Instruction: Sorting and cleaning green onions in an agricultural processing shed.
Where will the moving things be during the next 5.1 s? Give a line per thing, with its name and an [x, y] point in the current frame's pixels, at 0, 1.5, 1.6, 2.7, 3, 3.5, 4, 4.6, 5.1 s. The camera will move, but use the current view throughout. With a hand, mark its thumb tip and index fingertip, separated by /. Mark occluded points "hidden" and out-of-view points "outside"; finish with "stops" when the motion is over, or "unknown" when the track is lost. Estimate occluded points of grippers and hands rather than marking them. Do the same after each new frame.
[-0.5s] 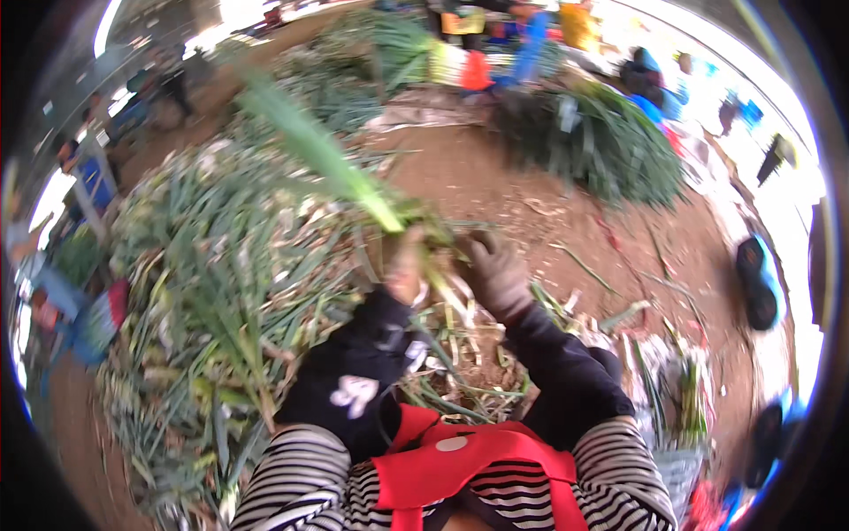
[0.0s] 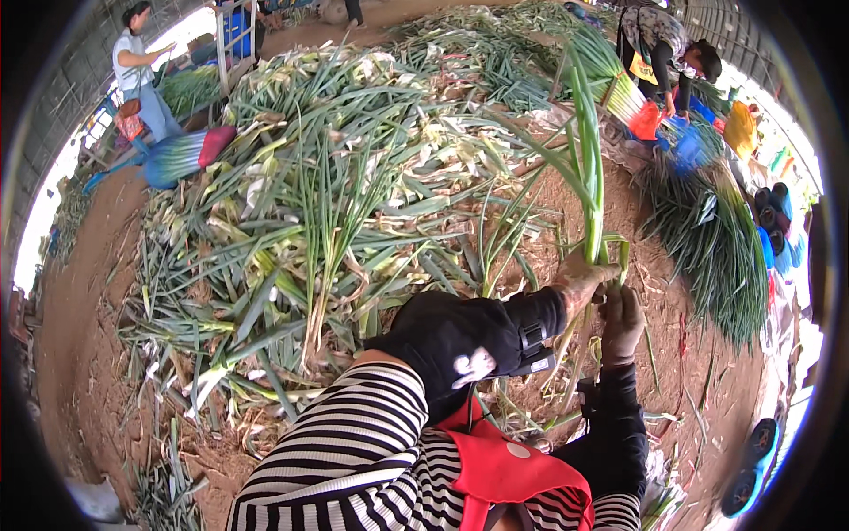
bunch of green onions: [593, 232] [565, 227] [566, 228] [522, 190] [557, 212] [565, 227] [569, 231] [558, 221] [530, 200]
left hand: [620, 266]/[608, 259] [591, 248]/[587, 252] [592, 250]/[587, 253] [560, 208]/[564, 205] [572, 229]/[575, 223] [585, 245]/[585, 241] [590, 248]/[590, 245] [577, 230]/[572, 235] [548, 202]/[546, 206]
right hand: [613, 292]/[611, 290] [592, 286]/[583, 290] [592, 285]/[582, 291] [589, 380]/[592, 378] [585, 306]/[583, 295] [571, 306]/[582, 306] [571, 303]/[585, 304] [585, 300]/[596, 303] [593, 319]/[592, 309]

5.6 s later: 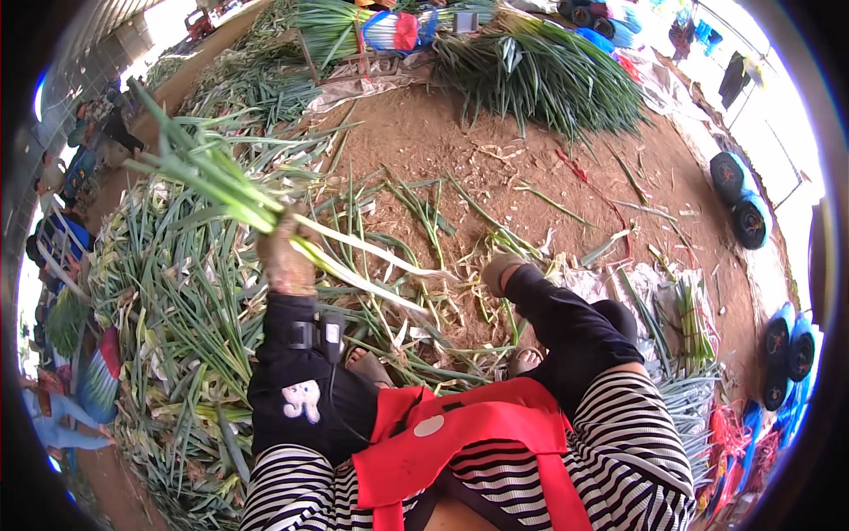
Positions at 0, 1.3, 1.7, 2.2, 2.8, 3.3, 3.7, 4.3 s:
bunch of green onions: [269, 219] [276, 214] [251, 218] [263, 218] [277, 208] [328, 191] [333, 190] [277, 218]
left hand: [278, 206]/[277, 205] [296, 202]/[296, 197] [257, 203]/[261, 193] [262, 204]/[270, 193] [293, 197]/[298, 188] [357, 196]/[357, 185] [357, 195]/[360, 189] [275, 205]/[285, 195]
right hand: [494, 290]/[492, 284] [424, 285]/[430, 287] [474, 308]/[478, 306] [434, 296]/[412, 282] [421, 251]/[419, 240] [418, 238]/[413, 240] [435, 235]/[433, 241] [432, 250]/[425, 258]

